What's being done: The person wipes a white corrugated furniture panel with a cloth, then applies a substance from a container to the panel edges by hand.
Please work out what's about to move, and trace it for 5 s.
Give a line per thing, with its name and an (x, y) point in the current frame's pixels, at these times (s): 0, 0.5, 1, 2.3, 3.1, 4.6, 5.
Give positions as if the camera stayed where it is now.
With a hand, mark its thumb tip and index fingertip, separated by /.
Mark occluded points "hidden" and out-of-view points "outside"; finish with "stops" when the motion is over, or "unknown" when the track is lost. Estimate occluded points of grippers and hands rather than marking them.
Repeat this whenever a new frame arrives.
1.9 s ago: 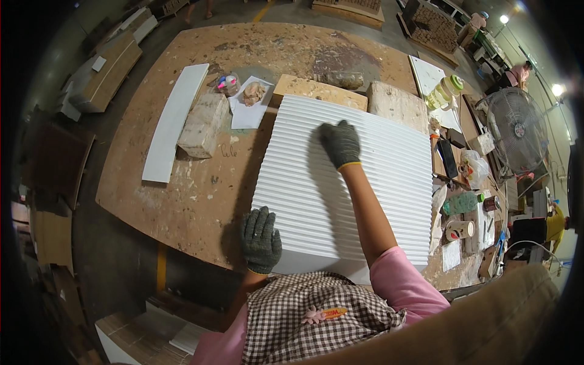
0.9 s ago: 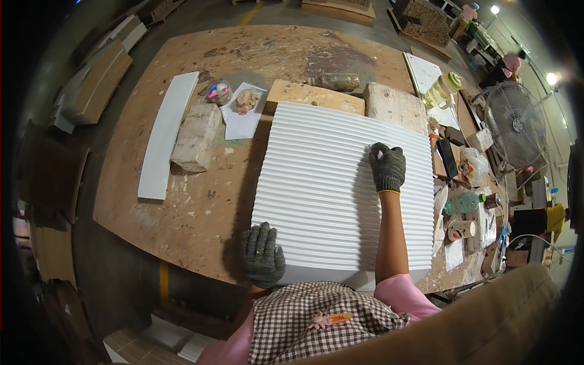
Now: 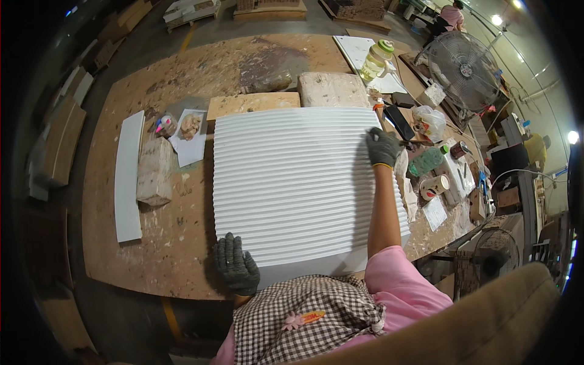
small gray sanding pad: (375, 136) (377, 139) (281, 136) (298, 128) (328, 131) (394, 138) (321, 142)
right hand: (364, 134)/(367, 133) (365, 137)/(369, 134) (281, 148)/(284, 146) (301, 131)/(298, 130) (333, 138)/(327, 133) (384, 137)/(387, 133) (318, 147)/(319, 142)

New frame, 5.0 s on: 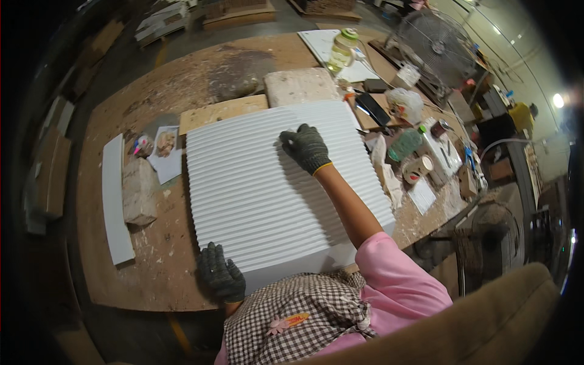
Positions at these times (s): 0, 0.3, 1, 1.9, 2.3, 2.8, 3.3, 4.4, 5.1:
small gray sanding pad: (290, 139) hidden hidden hidden hidden hidden (345, 181) (311, 197) (262, 210)
right hand: (288, 144)/(288, 140) (369, 132)/(372, 127) (339, 166)/(340, 160) (359, 156)/(361, 152) (269, 175)/(271, 170) (371, 155)/(375, 149) (337, 190)/(338, 183) (310, 209)/(306, 200) (265, 227)/(266, 220)

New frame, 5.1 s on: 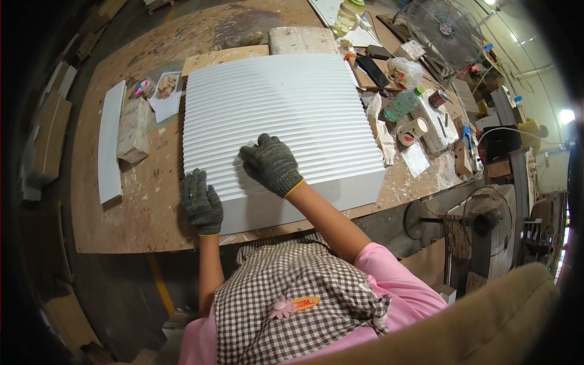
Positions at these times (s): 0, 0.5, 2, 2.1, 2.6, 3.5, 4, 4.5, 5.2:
small gray sanding pad: (253, 144) (332, 135) (312, 148) (328, 149) hidden hidden (225, 156) (219, 176) (201, 176)
left hand: (207, 187)/(202, 172) (208, 186)/(202, 172) (206, 186)/(200, 171) (204, 187)/(200, 172) (206, 185)/(201, 171) (209, 186)/(201, 170) (205, 195)/(192, 189) (204, 201)/(196, 192) (206, 197)/(197, 190)
right hand: (253, 162)/(255, 155) (335, 135)/(337, 127) (308, 162)/(308, 151) (322, 164)/(323, 151) (291, 156)/(294, 149) (386, 154)/(389, 150) (225, 167)/(225, 164) (222, 190)/(219, 181) (208, 192)/(204, 184)

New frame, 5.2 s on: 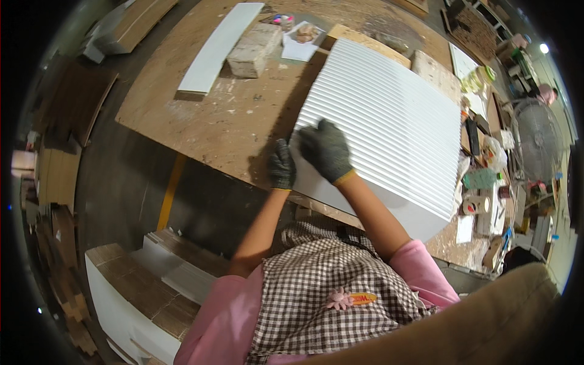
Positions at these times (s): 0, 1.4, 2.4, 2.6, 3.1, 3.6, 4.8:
white wiping cloth: (461, 178) (461, 178) (461, 178) (461, 178) (465, 173) (427, 175) (287, 132)
small gray sanding pad: (309, 128) (425, 198) hidden hidden (462, 229) stops
left hand: (283, 149)/(278, 139) (262, 140)/(266, 142) (250, 149)/(240, 141) (243, 160)/(236, 146) (258, 142)/(256, 136) (289, 132)/(284, 121) (280, 142)/(274, 141)
right hand: (304, 146)/(304, 136) (416, 193)/(426, 184) (463, 228)/(465, 231) (460, 223)/(464, 225) (451, 188)/(458, 182) (404, 169)/(423, 158) (288, 110)/(282, 99)

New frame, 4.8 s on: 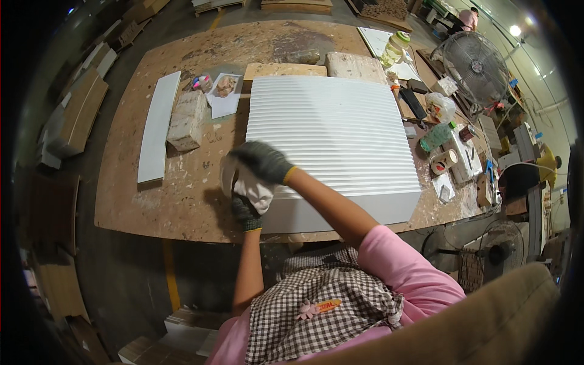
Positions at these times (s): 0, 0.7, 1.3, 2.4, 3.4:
white wiping cloth: (246, 182) (247, 169) (389, 146) (363, 112) (226, 127)
left hand: (249, 188)/(244, 189) (249, 194)/(242, 187) (234, 187)/(232, 182) (260, 190)/(252, 175) (260, 197)/(254, 185)
right hand: (241, 162)/(233, 153) (248, 161)/(247, 162) (392, 153)/(391, 138) (364, 115)/(373, 107) (238, 140)/(240, 136)

